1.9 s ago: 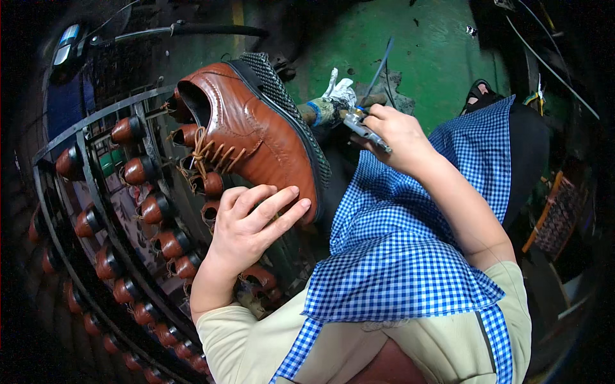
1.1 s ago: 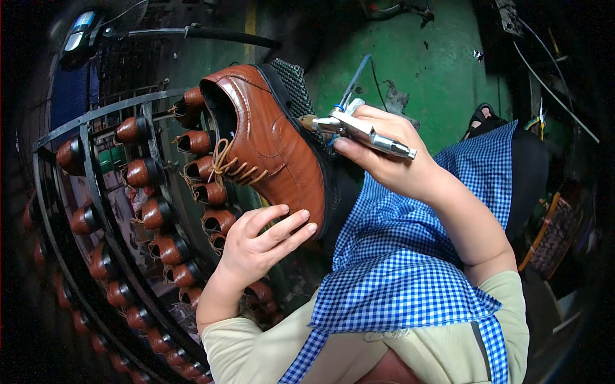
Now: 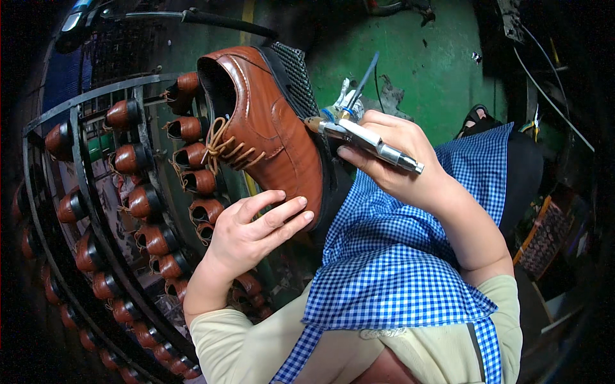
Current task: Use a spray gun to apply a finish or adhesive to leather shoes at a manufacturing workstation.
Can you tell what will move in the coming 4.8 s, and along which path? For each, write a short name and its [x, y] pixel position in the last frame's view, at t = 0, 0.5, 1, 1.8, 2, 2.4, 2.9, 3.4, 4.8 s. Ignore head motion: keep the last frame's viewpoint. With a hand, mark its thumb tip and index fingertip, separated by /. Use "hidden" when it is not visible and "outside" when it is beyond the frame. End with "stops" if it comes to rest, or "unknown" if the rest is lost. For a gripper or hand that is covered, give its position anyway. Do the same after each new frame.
metal spray gun: [365, 140] [373, 166] [381, 188] [399, 217] [407, 222] [425, 220] [443, 157] [412, 80] [372, 96]
brown leather lace-up shoe: [265, 131] [266, 132] [266, 132] [273, 135] [276, 132] [285, 128] [331, 104] [301, 114] [277, 118]
black textured swivel shoe stand: [300, 86] [301, 92] [302, 91] [298, 90] [298, 86] [301, 89] [324, 96] [340, 101] [313, 126]
left hand: [279, 227]/[307, 214] [280, 226]/[309, 212] [283, 223]/[315, 207] [303, 219]/[329, 190] [315, 216]/[338, 183] [339, 197]/[352, 150] [371, 126]/[349, 75] [352, 44]/[306, 33] [306, 23]/[261, 25]
right hand: [343, 154]/[353, 146] [353, 180]/[373, 177] [364, 201]/[382, 194] [384, 229]/[399, 218] [392, 236]/[408, 222] [404, 235]/[420, 222] [417, 167]/[433, 163] [385, 89]/[395, 90] [349, 106]/[362, 106]

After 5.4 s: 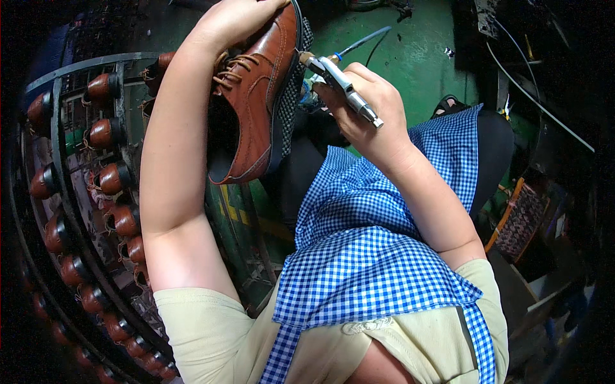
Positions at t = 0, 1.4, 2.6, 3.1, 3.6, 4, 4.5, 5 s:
metal spray gun: [338, 83] [351, 116] [394, 100] [371, 100] [365, 98] [359, 87] [336, 108] [367, 61]
brown leather lace-up shoe: [258, 94] [245, 90] [247, 112] [251, 118] [252, 116] [252, 116] [251, 115] [251, 111]
black textured swivel shoe stand: [290, 101] [281, 93] [297, 54] stops
left hand: outside/[240, 1] outside/[242, 10] [238, 166]/[236, 147] [242, 174]/[239, 156] [244, 172]/[241, 152] [245, 173]/[241, 154] [237, 174]/[233, 156] [239, 167]/[235, 150]
right hand: [318, 95]/[333, 95] [336, 128]/[343, 121] [373, 108]/[380, 110] [348, 113]/[357, 110] [340, 109]/[351, 105] [337, 96]/[344, 93] [337, 114]/[341, 103] [340, 79]/[332, 40]

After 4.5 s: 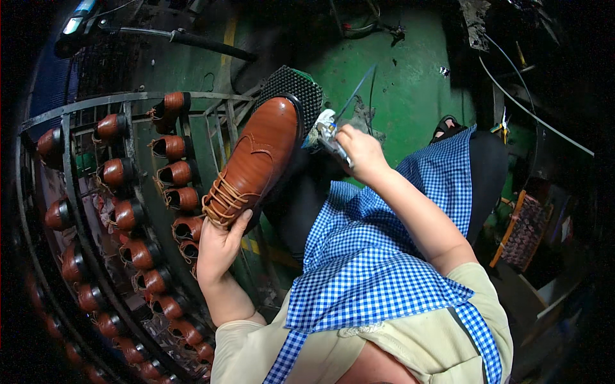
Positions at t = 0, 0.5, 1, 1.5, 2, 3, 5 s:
metal spray gun: [333, 144] [354, 109] [387, 105] [367, 136] [372, 145] [378, 140] [397, 88]
brown leather lace-up shoe: [256, 158] [254, 158] [254, 161] [258, 215] [255, 242] [228, 214] [162, 198]
left hand: [246, 213]/[242, 196] [248, 207]/[243, 191] [253, 208]/[247, 193] [258, 250]/[242, 233] [261, 267]/[257, 260] [221, 235]/[217, 236] [177, 196]/[172, 173]
right hand: [335, 149]/[338, 139] [331, 127]/[321, 92] [367, 116]/[361, 95] [365, 151]/[339, 136] [364, 165]/[353, 134] [371, 158]/[360, 141] [385, 90]/[387, 87]

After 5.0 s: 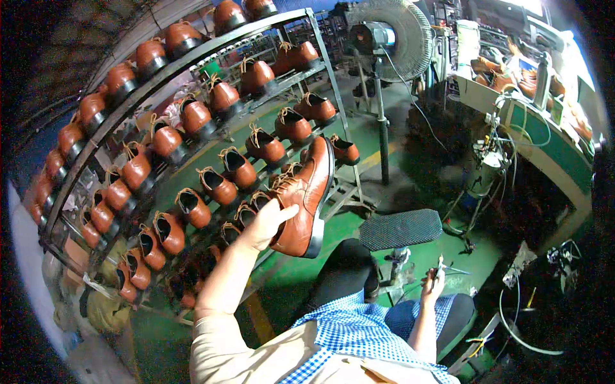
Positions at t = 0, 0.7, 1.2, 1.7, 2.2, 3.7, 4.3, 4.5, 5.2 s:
metal spray gun: [437, 274] [437, 274] [435, 270] [445, 262] [444, 259] [444, 261] [435, 246] [436, 247] [430, 263]
brown leather lace-up shoe: [304, 197] [314, 176] [301, 181] [244, 233] [111, 281] [78, 252] [78, 252] [78, 252] hidden
brown leather lace-up shoe: [91, 230] [91, 230] [91, 230] [91, 230] hidden [93, 255] [290, 233] [383, 218] [415, 227]
black textured swivel shoe stand: [401, 228] [401, 228] [401, 228] [401, 228] [401, 228] [401, 228] [401, 228] [401, 228] [408, 242]
left hand: [295, 204]/[301, 187] [306, 196]/[305, 183] [286, 205]/[281, 202] [248, 278]/[236, 262] [136, 310]/[125, 306] [104, 258]/[104, 272] [291, 298]/[272, 297] [377, 261]/[361, 257] [385, 271]/[385, 257]
right hand: [430, 270]/[432, 269] [429, 275]/[430, 274] [427, 271]/[429, 270] [439, 261]/[447, 251] [438, 258]/[446, 250] [438, 261]/[445, 252] [429, 242]/[430, 238] [428, 242]/[437, 235] [419, 261]/[422, 257]

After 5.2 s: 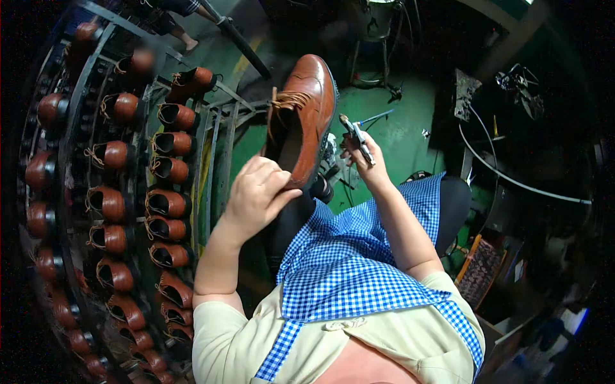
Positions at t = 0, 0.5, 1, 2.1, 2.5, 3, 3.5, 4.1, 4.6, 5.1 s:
metal spray gun: [357, 140] [336, 172] [368, 185] [352, 170] [352, 181] [360, 173] [348, 177] [355, 189] [363, 189] [353, 189]
brown leather lace-up shoe: [302, 120] [293, 125] [291, 134] [290, 135] [289, 136] [292, 132] stops
black textured swivel shoe stand: [305, 140] [314, 149] [319, 144] [316, 136] [317, 143] stops
left hand: [299, 195]/[286, 181] [276, 199]/[273, 182] [267, 204]/[293, 191] [268, 204]/[292, 194] [270, 205]/[293, 195] [329, 222]/[339, 203] [367, 230]/[378, 217] [374, 240]/[380, 234] [367, 235]/[384, 232] [369, 248]/[376, 239]
right hand: [342, 145]/[344, 138] [334, 177]/[340, 168] [353, 194]/[361, 192] [335, 179]/[346, 179] [338, 188]/[347, 186] [344, 181]/[351, 169] [343, 210]/[351, 186] [343, 230]/[345, 202] [348, 222]/[350, 206] [352, 221]/[354, 198]

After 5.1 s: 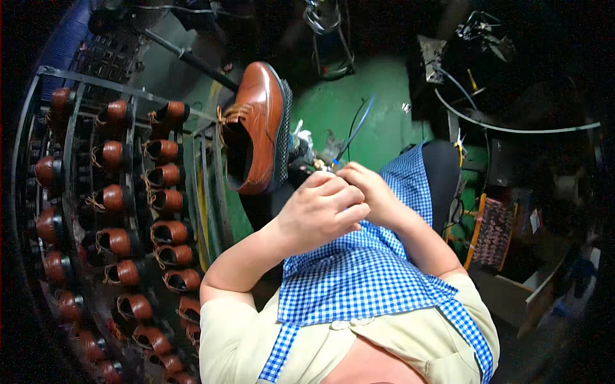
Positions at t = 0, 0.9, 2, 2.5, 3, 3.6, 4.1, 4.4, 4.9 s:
metal spray gun: [329, 171] [343, 160] [334, 173] [347, 181] [361, 170] [348, 111] [321, 106] [313, 118] [303, 137]
brown leather lace-up shoe: [255, 127] [255, 134] [259, 136] [267, 132] [274, 129] [272, 130] [249, 140] [246, 144] [242, 148]
black textured swivel shoe stand: [283, 134] [283, 134] [287, 129] [290, 124] [294, 118] [302, 127] [280, 132] [280, 125] [276, 123]
left hand: [358, 225]/[361, 213] [255, 206]/[259, 187] [251, 204]/[265, 188] [269, 192]/[283, 169] [286, 163]/[304, 135] [296, 85]/[279, 76] [271, 67]/[249, 65] [264, 65]/[242, 67] [258, 66]/[235, 67]
right hand: [339, 204]/[335, 181] [331, 170]/[338, 167] [319, 185]/[330, 182] [336, 193]/[345, 187] [345, 181]/[354, 177] [329, 118]/[334, 116] [306, 112]/[312, 111] [298, 124]/[305, 124] [292, 143]/[301, 139]

